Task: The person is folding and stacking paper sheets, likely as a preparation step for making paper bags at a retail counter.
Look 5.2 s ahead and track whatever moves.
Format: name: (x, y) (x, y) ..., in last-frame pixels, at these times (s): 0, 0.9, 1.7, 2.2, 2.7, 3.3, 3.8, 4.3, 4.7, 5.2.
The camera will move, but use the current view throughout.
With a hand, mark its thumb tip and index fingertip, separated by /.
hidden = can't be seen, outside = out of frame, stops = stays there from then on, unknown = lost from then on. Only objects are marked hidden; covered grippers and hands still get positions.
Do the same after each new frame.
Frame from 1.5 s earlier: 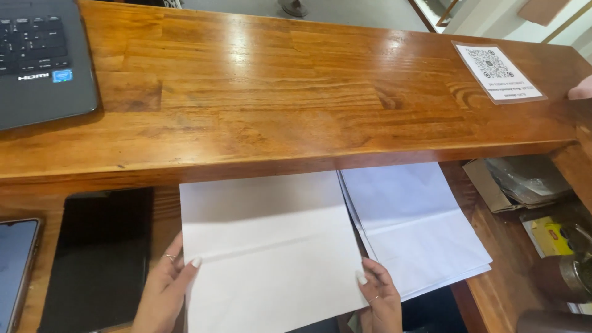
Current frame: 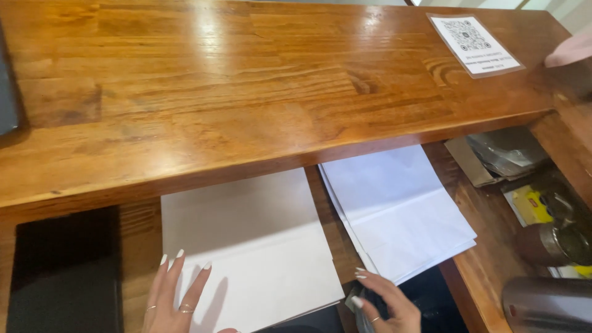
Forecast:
white paper bag: (395, 208) (396, 205) (373, 226) (262, 252) (254, 252) stops
white paper bag: hidden hidden hidden (398, 210) (398, 210) (398, 210) (398, 210) (398, 210) (397, 209) (414, 204)
left hand: (239, 327)/(209, 266) (237, 298)/(239, 267) (267, 301)/(264, 273) (195, 264)/(188, 236) (183, 240)/(178, 222) (227, 300)/(188, 244) outside/(213, 267) (262, 322)/(239, 266) (260, 309)/(246, 272) (262, 320)/(249, 269)
right hand: (356, 298)/(357, 279) (424, 255)/(421, 273) (390, 283)/(404, 262) (350, 272)/(354, 249) unknown

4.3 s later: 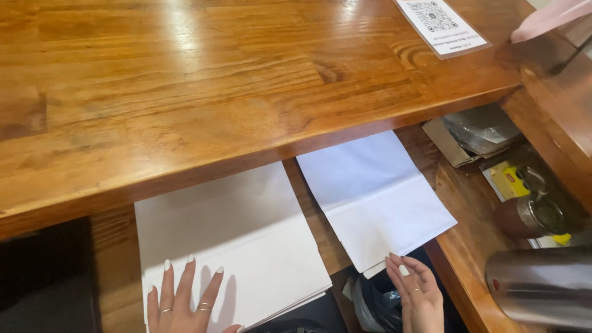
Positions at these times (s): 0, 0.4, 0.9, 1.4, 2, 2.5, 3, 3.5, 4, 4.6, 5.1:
white paper bag: (374, 194) (375, 197) (393, 191) (341, 221) (232, 255) (236, 252) (234, 249) (229, 251) stops
white paper bag: hidden hidden (359, 234) (359, 234) (359, 234) (359, 234) (359, 234) (379, 203) (377, 205) (389, 218) (257, 261)
left hand: (247, 324)/(219, 270) (245, 311)/(228, 275) (249, 322)/(231, 271) (271, 295)/(250, 255) (159, 297)/(151, 259) (156, 276)/(154, 260) (167, 279)/(141, 253) (209, 298)/(209, 282) (216, 301)/(217, 289) (227, 304)/(229, 291) (215, 283)/(202, 251)
right hand: (407, 270)/(406, 260) (411, 267)/(404, 256) (413, 236)/(429, 218) (373, 273)/(389, 249) (327, 272)/(334, 247) (322, 287)/(331, 258) (327, 289)/(333, 263) (414, 253)/(399, 265) (408, 245)/(406, 259) (409, 265)/(422, 245) (306, 294)/(308, 272)

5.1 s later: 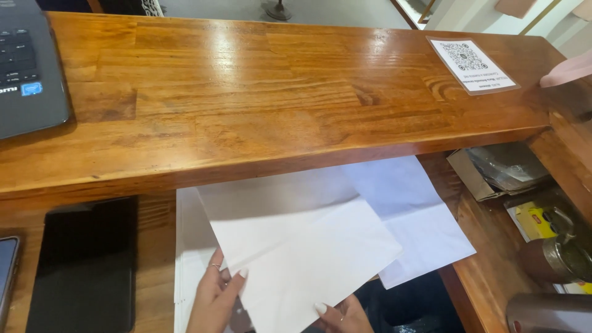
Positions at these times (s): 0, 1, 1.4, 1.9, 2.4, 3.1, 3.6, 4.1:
white paper bag: (296, 242) (287, 243) (390, 224) (405, 215) (397, 216) stops
left hand: (242, 270)/(232, 241) (222, 287)/(215, 265) (264, 300)/(263, 278) (274, 317)/(265, 284) (276, 328)/(267, 280) (274, 328)/(261, 276) (274, 323)/(261, 268) (278, 322)/(264, 265)
right hand: (322, 299)/(324, 279) (334, 286)/(346, 265) (431, 256)/(448, 241) (452, 241)/(462, 237) (445, 254)/(470, 256) (341, 293)/(353, 260) (376, 292)/(364, 259) (350, 286)/(334, 266)

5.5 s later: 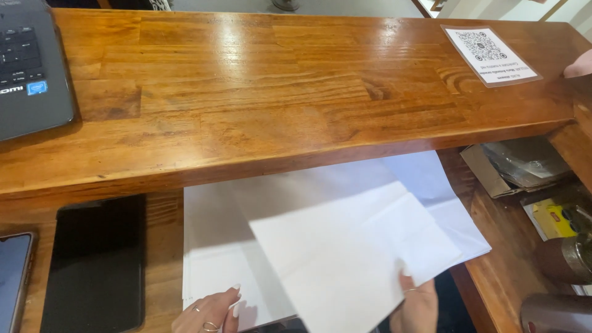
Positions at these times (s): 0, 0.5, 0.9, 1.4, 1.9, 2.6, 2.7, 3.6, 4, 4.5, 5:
white paper bag: (222, 254) (222, 254) (222, 254) (222, 254) (222, 254) (222, 254) (222, 254) (286, 250) (396, 230) (413, 212) (408, 213)
white paper bag: (342, 240) (419, 211) (410, 214) (403, 214) (403, 214) (403, 214) (403, 214) (403, 214) hidden hidden hidden
left hand: (227, 308)/(240, 290) (286, 326)/(275, 267) (282, 327)/(275, 269) (285, 323)/(276, 268) (223, 291)/(195, 258) (239, 306)/(204, 265) (238, 306)/(204, 265) (224, 301)/(199, 263) (264, 324)/(242, 266) outside/(244, 271) outside/(243, 269)
right hand: (399, 269)/(412, 252) (467, 246)/(479, 238) (461, 250)/(498, 249) (379, 285)/(386, 260) (370, 289)/(365, 259) (347, 298)/(359, 262) (351, 294)/(364, 259) (330, 290)/(340, 266) (430, 279)/(442, 258) (456, 248)/(465, 239) (402, 270)/(441, 242)

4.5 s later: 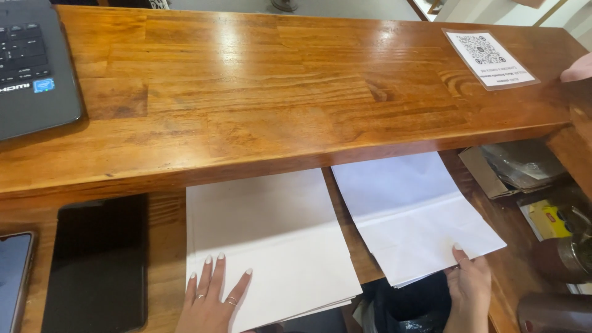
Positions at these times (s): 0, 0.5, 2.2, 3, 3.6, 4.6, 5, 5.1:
white paper bag: (268, 245) (268, 245) (286, 250) (414, 212) stops
left hand: outside/(248, 271) outside/(246, 269) outside/(272, 330) outside/(268, 274) (277, 330)/(267, 274) (280, 320)/(267, 279) (283, 317)/(268, 278) (284, 316)/(271, 278)
right hand: (456, 247)/(464, 239) (404, 269)/(442, 241) (333, 291)/(339, 271) (452, 241)/(463, 234) (453, 248)/(489, 244) (354, 283)/(353, 261) (337, 288)/(344, 260) (338, 288)/(341, 262)

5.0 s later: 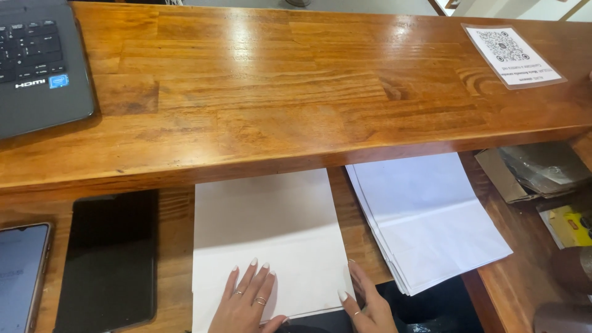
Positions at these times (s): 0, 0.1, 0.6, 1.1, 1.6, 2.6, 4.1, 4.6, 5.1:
white paper bag: (269, 245) (269, 245) (270, 245) (269, 238) (281, 242) (433, 227) (432, 216) stops
white paper bag: hidden hidden hidden (316, 302) (316, 302) (316, 302) (273, 242) (278, 246) (319, 246)
left hand: (287, 315)/(273, 276) (288, 315)/(276, 276) (292, 314)/(282, 291) (287, 286)/(294, 282) (269, 322)/(272, 301) (263, 320)/(237, 258) (256, 313)/(234, 289) (265, 320)/(255, 301) (262, 325)/(272, 306)
right hand: (342, 290)/(351, 261) (344, 289)/(347, 263) (357, 295)/(354, 266) (371, 289)/(357, 307) (333, 276)/(326, 263) (472, 280)/(487, 259) (351, 296)/(359, 262) (354, 288)/(358, 262) (380, 283)/(387, 273)

